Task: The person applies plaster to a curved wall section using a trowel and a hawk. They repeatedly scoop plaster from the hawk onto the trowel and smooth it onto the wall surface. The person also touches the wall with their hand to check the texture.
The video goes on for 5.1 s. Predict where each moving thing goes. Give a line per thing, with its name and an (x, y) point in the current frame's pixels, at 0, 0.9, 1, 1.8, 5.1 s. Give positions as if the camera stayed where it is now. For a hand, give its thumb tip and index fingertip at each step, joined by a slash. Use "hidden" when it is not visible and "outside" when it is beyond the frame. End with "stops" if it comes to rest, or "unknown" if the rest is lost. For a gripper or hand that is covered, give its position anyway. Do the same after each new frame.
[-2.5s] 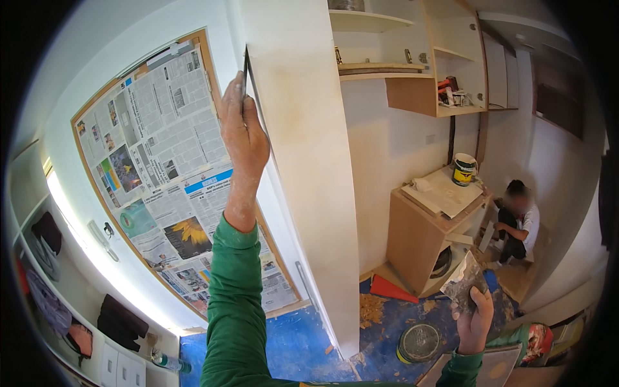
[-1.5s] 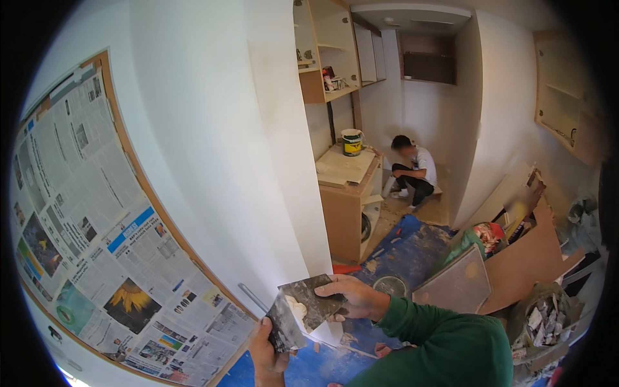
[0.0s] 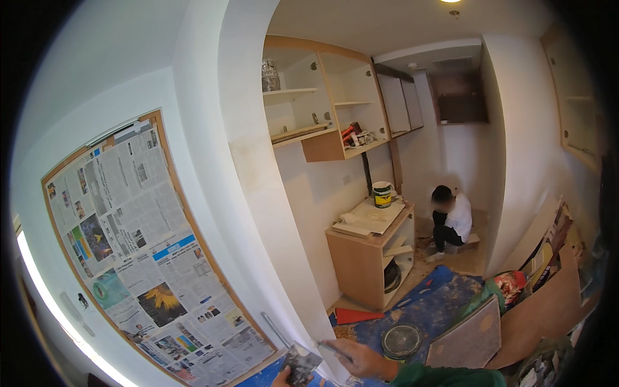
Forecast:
flat metal putty scraper: (302, 364) (281, 336) (280, 333) (252, 296) hidden
flat metal putty scraper: (334, 350) (301, 332) (296, 331) (270, 299) (242, 21)
left hand: (290, 367)/(295, 359) (268, 341)/(275, 339) (268, 337)/(275, 335) (253, 307)/(247, 291) unknown
right hand: (339, 357)/(326, 339) (307, 339)/(299, 318) (301, 339)/(293, 319) (281, 296)/(273, 292) (252, 34)/(247, 15)

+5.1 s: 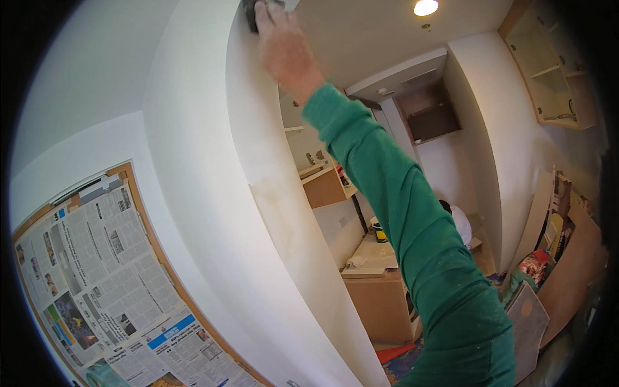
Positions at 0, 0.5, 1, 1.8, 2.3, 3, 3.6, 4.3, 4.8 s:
flat metal putty scraper: hidden hidden hidden (321, 285) (303, 323) hidden hidden hidden hidden
flat metal putty scraper: (255, 14) (254, 15) (323, 111) (423, 265) (422, 200) (292, 3) (281, 12) (273, 30) (296, 10)
right hand: (266, 32)/(264, 6) (268, 32)/(262, 7) (342, 136)/(324, 104) (441, 255)/(420, 250) (441, 184)/(413, 177) (301, 14)/outside (287, 32)/(287, 11) (280, 48)/(279, 27) (309, 15)/outside

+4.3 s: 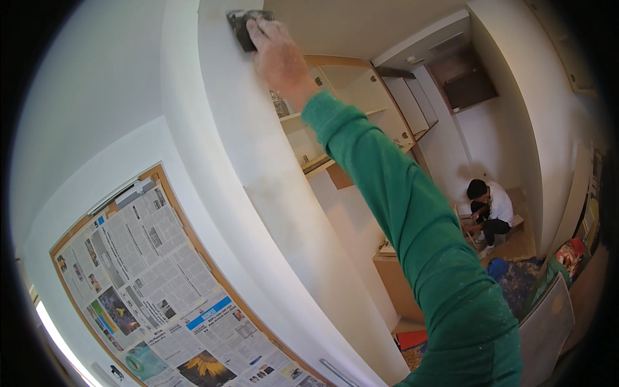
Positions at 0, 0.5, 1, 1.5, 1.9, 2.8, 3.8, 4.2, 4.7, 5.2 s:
flat metal putty scraper: hidden hidden (173, 377) (293, 258) (331, 263) (296, 276) (192, 345) stops
flat metal putty scraper: (248, 28) (261, 3) (257, 52) (336, 239) (392, 246) (381, 226) outside (219, 15) outside (225, 39)
left hand: outside outside outside/(185, 386) (275, 270)/(286, 248) (330, 282)/(326, 255) (280, 289)/(289, 265) (192, 353)/(194, 348) (196, 354)/(193, 348) (199, 355)/(193, 349) (201, 359)/(192, 353)
right hand: (260, 44)/(253, 24) (274, 4)/outside (286, 65)/(269, 48) (368, 235)/(337, 224) (406, 223)/(385, 231) (410, 232)/(375, 229) outside (233, 25)/(219, 4) outside (253, 45)/(232, 27)

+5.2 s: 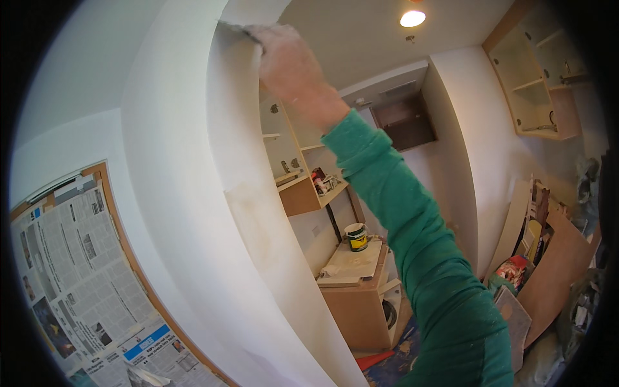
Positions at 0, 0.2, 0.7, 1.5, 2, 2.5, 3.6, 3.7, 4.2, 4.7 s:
flat metal putty scraper: (145, 378) (143, 376) (140, 378) (141, 381) (141, 384) (155, 378) (368, 318) (349, 320) (233, 344) outside
flat metal putty scraper: (242, 32) (295, 3) (253, 21) (248, 39) (251, 44) (254, 51) (400, 292) (414, 282) (325, 235) outside
left hand: outside outside outside outside outside outside/(151, 378) (349, 342)/(367, 312) (337, 349)/(340, 323) (221, 371)/(220, 344) outside
right hand: (266, 47)/(253, 23) (303, 14)/outside (263, 41)/(259, 17) (264, 56)/(258, 31) (287, 3)/outside (275, 74)/(264, 47) (412, 278)/(391, 279) (428, 271)/(405, 269) (360, 250)/(324, 226) (277, 4)/outside

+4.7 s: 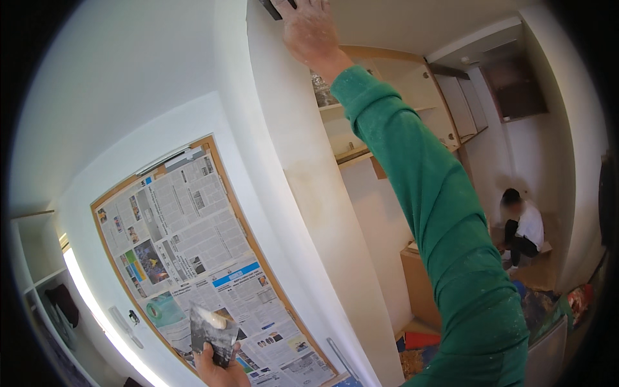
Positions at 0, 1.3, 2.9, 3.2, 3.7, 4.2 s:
flat metal putty scraper: (214, 334) (227, 249) (165, 320) (168, 320) (169, 321) (204, 282)
flat metal putty scraper: (277, 7) (292, 217) (274, 23) (272, 8) (269, 16) (286, 76)
left hand: (218, 346)/(214, 340) (212, 262)/(210, 245) (159, 332)/(153, 324) (159, 334)/(155, 327) (160, 335)/(155, 331) (190, 295)/(194, 282)
right hand: (288, 12)/outside (321, 216)/(292, 221) (286, 33)/(263, 12) (285, 11)/outside (280, 28)/(266, 6) (306, 91)/(284, 69)

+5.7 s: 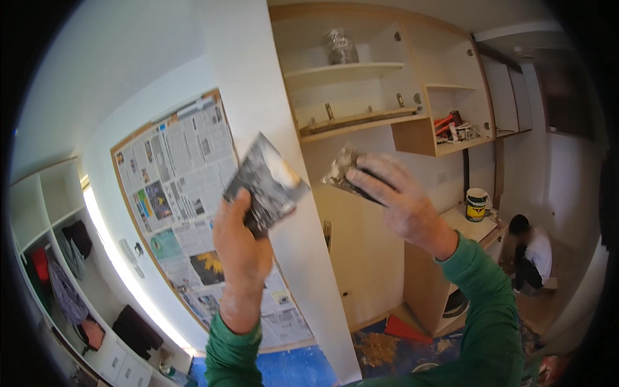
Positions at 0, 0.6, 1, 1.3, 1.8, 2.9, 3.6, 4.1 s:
flat metal putty scraper: (265, 186) (193, 180) (172, 208) (164, 218) (156, 223) (156, 230) (161, 224) (216, 135)
flat metal putty scraper: (352, 174) (291, 159) outside outside outside outside outside (240, 119)
left hand: (242, 195)/(250, 177) (184, 195)/(179, 180) (155, 222)/(154, 214) (145, 228)/(145, 222) (141, 234)/(138, 226) (139, 242)/(137, 233) (145, 239)/(143, 229) (195, 147)/(207, 133)
right hand: (377, 203)/(351, 181) (321, 169)/(294, 151) outside outside outside (271, 10)/outside (269, 10)/outside (281, 129)/(247, 98)

